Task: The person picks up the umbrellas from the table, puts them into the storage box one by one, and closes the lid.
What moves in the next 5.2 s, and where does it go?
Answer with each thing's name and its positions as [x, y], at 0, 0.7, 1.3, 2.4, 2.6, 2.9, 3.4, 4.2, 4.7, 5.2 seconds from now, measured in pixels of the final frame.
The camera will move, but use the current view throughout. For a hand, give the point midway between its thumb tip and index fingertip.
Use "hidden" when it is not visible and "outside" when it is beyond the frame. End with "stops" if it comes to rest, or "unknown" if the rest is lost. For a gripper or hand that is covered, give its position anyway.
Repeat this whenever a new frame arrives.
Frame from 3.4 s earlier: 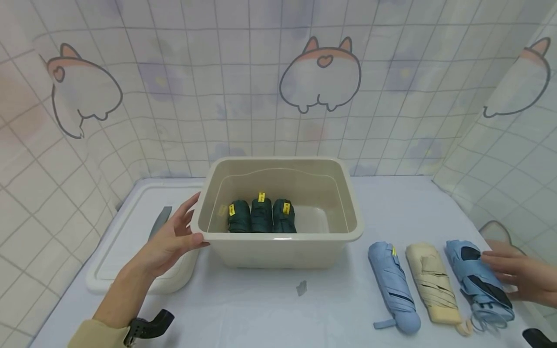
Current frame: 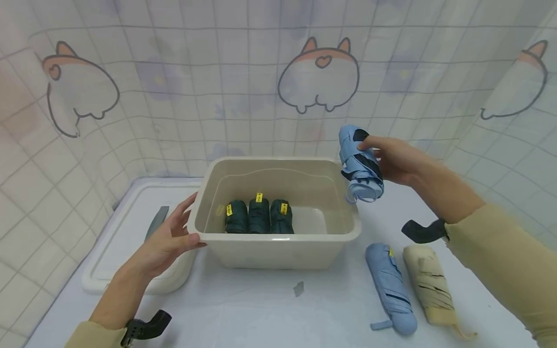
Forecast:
blue and black folded umbrella: [360, 163] [307, 167] [280, 187] [255, 212] stops
right hand: [356, 143] [302, 148] [284, 163] [328, 160] [341, 161] [363, 169] [389, 192] [420, 221] [433, 236] [425, 247]

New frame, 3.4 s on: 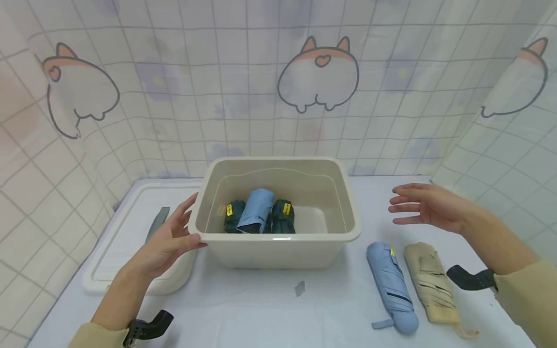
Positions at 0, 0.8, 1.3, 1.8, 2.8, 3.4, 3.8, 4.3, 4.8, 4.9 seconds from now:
cream folded umbrella: [431, 281] [431, 281] [431, 281] [431, 281] [427, 281] [427, 278] [429, 269] [425, 241] [416, 215] [412, 208]
right hand: [389, 191] [420, 220] [434, 235] [425, 246] [417, 253] [414, 246] [415, 238] [412, 213] [404, 189] [401, 182]

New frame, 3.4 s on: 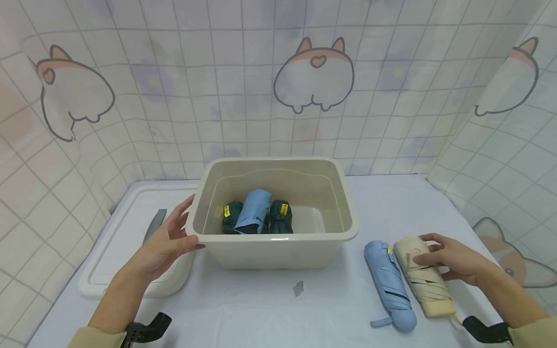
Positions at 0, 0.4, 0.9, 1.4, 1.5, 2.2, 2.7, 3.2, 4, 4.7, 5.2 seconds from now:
cream folded umbrella: [424, 276] [425, 266] [422, 239] [412, 214] [409, 206] [378, 171] [344, 156] [304, 158] [260, 181] [228, 215] [228, 215]
right hand: [411, 244] [412, 236] [409, 212] [400, 188] [397, 181] [370, 147] [337, 135] [300, 137] [259, 161] [266, 159] [290, 156]

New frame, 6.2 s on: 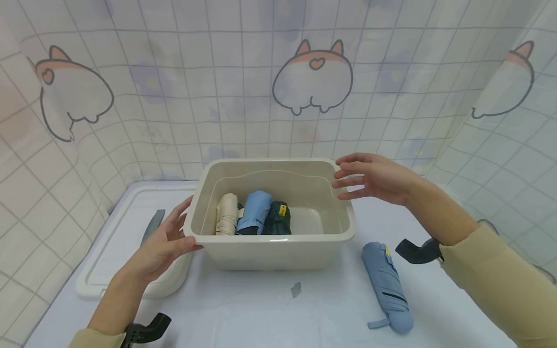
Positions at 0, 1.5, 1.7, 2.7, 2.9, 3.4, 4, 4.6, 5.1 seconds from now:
light blue folded umbrella with yellow tag: [387, 286] [387, 286] [387, 286] [384, 285] [381, 286] [381, 285] [382, 286] [384, 269] [391, 231]
right hand: [335, 167] [388, 223] [388, 234] [381, 238] [376, 240] [368, 244] [367, 249] [372, 232] [381, 198]

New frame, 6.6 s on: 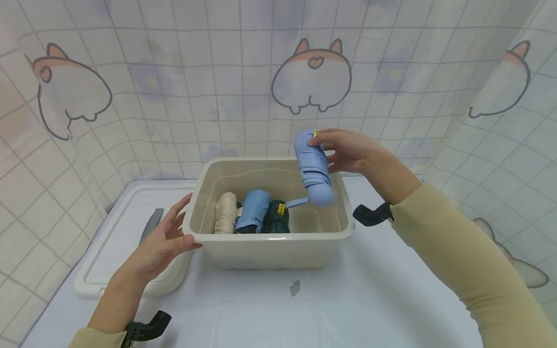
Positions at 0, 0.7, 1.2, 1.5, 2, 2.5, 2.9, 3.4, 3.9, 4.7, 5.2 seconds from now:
light blue folded umbrella with yellow tag: [313, 167] [279, 182] [268, 209] [308, 219] stops
left hand: [198, 214] [198, 214] [198, 214] [198, 214] [198, 214] [198, 214] [198, 214] [198, 214] [198, 215] [185, 216] [186, 222]
right hand: [307, 141] [275, 159] [276, 166] [283, 159] [298, 158] [313, 169] [333, 172] [347, 187] [343, 205] stops

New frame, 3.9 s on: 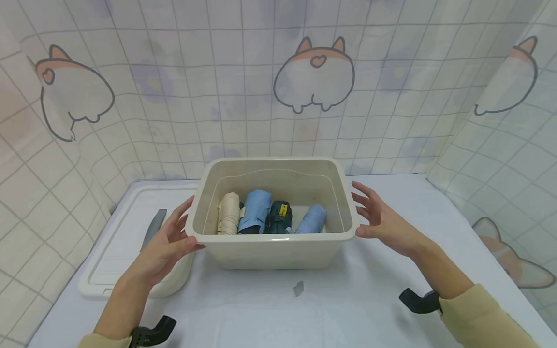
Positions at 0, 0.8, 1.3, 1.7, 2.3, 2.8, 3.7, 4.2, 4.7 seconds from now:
white box lid with gray handle: [147, 236] [147, 236] [147, 236] [147, 236] [147, 236] [147, 235] [142, 227] [138, 208] [149, 182]
left hand: [200, 216] [188, 216] [189, 223] [177, 222] [166, 222] [162, 223] [160, 210] [153, 195] [156, 172]

